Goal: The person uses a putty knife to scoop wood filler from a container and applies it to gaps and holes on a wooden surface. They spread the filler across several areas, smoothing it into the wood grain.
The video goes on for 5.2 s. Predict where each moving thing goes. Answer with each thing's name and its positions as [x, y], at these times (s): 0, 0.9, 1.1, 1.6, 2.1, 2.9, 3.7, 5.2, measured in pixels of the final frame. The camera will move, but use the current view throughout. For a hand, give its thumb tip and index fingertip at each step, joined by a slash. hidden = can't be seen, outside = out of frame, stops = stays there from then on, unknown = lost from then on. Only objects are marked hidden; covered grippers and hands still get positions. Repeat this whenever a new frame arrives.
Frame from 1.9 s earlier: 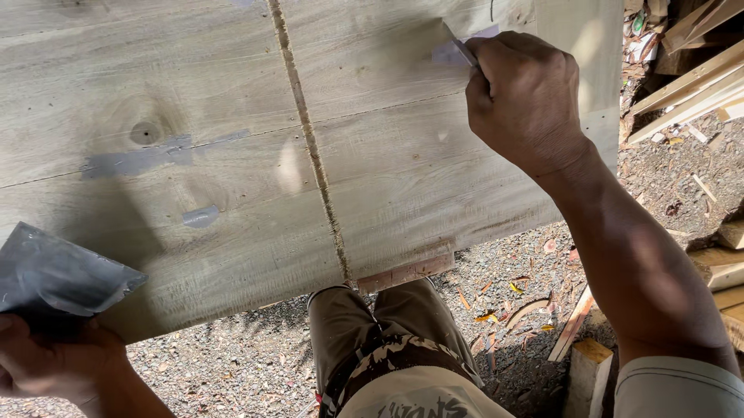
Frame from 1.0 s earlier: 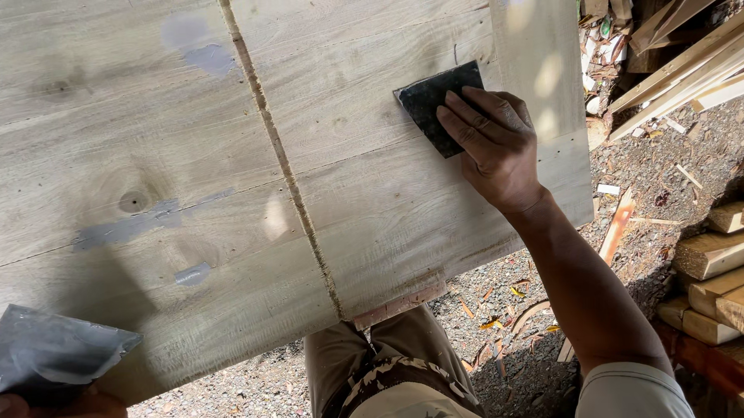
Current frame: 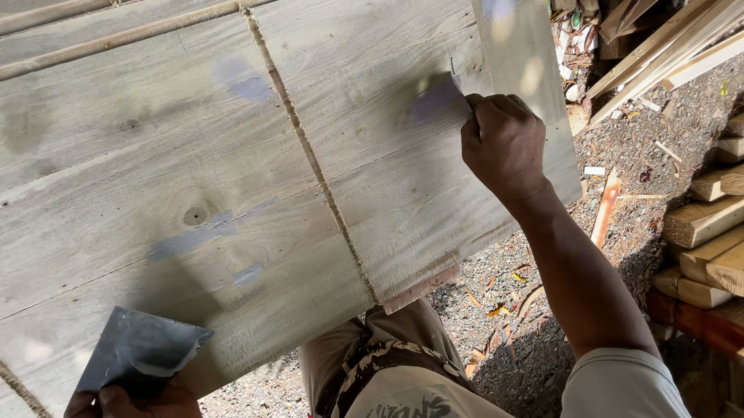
dark metal scraper blade loaded with filler: [139, 352] [215, 351] [370, 302] [524, 265] [505, 283] [557, 248] [455, 143] [372, 153]
dark metal putty scraper blade: [464, 95] [510, 179] [581, 205] [597, 270] [569, 292] [645, 198] [615, 6] outside
left hand: [113, 376]/[98, 351] [189, 383]/[179, 371] [346, 331]/[340, 320] [497, 288]/[489, 276] [477, 299]/[475, 281] [530, 243]/[531, 228] [426, 140]/[427, 131] [337, 160]/[336, 146]
right hand: [476, 113]/[471, 105] [523, 189]/[520, 173] [605, 207]/[603, 194] [605, 290]/[604, 268] [569, 315]/[577, 293] [665, 191]/[644, 171] [633, 13]/outside outside

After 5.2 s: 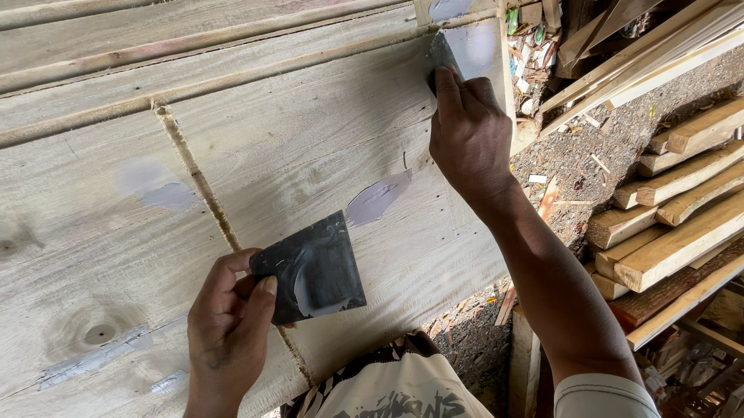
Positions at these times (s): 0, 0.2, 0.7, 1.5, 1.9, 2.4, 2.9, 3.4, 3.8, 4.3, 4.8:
dark metal scraper blade loaded with filler: [309, 271] [313, 270] [310, 276] [385, 329] [369, 372] outside outside outside outside outside outside
dark metal putty scraper blade: [444, 65] [436, 77] [568, 117] [618, 267] [540, 285] outside [160, 387] [156, 395] [155, 372] [218, 347] [221, 350]
left hand: [268, 283]/[269, 262] [270, 281]/[272, 260] [260, 294]/[258, 269] [352, 345]/[354, 326] [343, 394]/[339, 374] outside outside outside outside outside outside
right hand: [443, 99]/[443, 72] [438, 111]/[434, 81] [581, 132]/[576, 123] [639, 278]/[638, 260] [567, 288]/[561, 287] outside [203, 394]/[157, 401] [190, 403]/[146, 409] [183, 383]/[138, 385] [244, 359]/[207, 357] [242, 361]/[209, 359]

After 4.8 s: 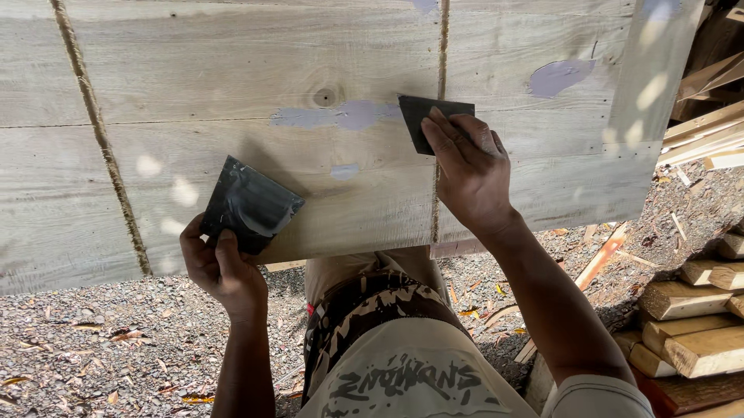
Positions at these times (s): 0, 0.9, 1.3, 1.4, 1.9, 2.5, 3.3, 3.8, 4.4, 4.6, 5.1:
dark metal scraper blade loaded with filler: [250, 207] [390, 289] [354, 289] [326, 280] [282, 312] [278, 307] [243, 295] [66, 216] [53, 204] stops
dark metal putty scraper blade: [435, 123] [490, 249] [413, 304] [392, 289] [384, 276] [393, 244] [379, 292] [277, 141] [313, 120] [312, 110] [307, 127]
left hand: [222, 236]/[212, 220] [361, 310]/[357, 286] [323, 303]/[322, 274] [298, 301]/[296, 272] [246, 328]/[243, 298] [232, 307]/[244, 274] [201, 296]/[211, 266] [26, 239]/[18, 209] [1, 223]/outside stops
right hand: [441, 144]/[425, 126] [509, 277]/[502, 256] [443, 312]/[413, 311] [431, 304]/[390, 307] [425, 282]/[375, 293] [421, 238]/[387, 195] [396, 269]/[370, 249] [313, 173]/[296, 148] [338, 150]/[322, 122] [335, 145]/[322, 118] [306, 158]/[301, 133]

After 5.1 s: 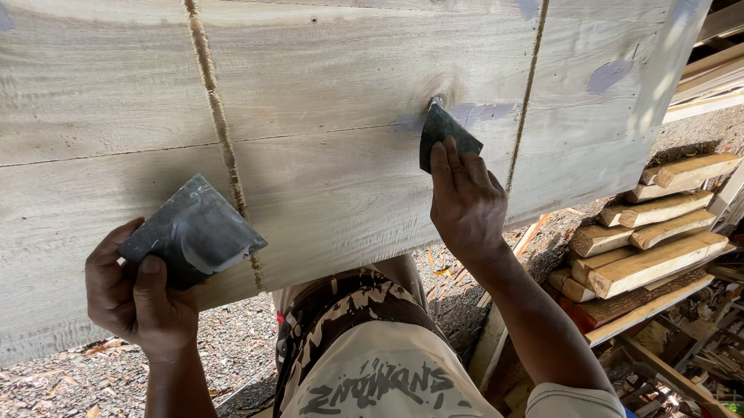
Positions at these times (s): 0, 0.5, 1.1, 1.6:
dark metal scraper blade loaded with filler: [194, 233] [192, 229] [342, 232] [554, 280]
dark metal putty scraper blade: [446, 138] [456, 127] [504, 285] [615, 308]
left hand: [148, 260]/[132, 232] [147, 257]/[135, 233] [312, 250]/[306, 219] [540, 288]/[540, 259]
right hand: [441, 167]/[442, 144] [453, 154]/[452, 131] [523, 298]/[517, 281] [610, 328]/[624, 312]

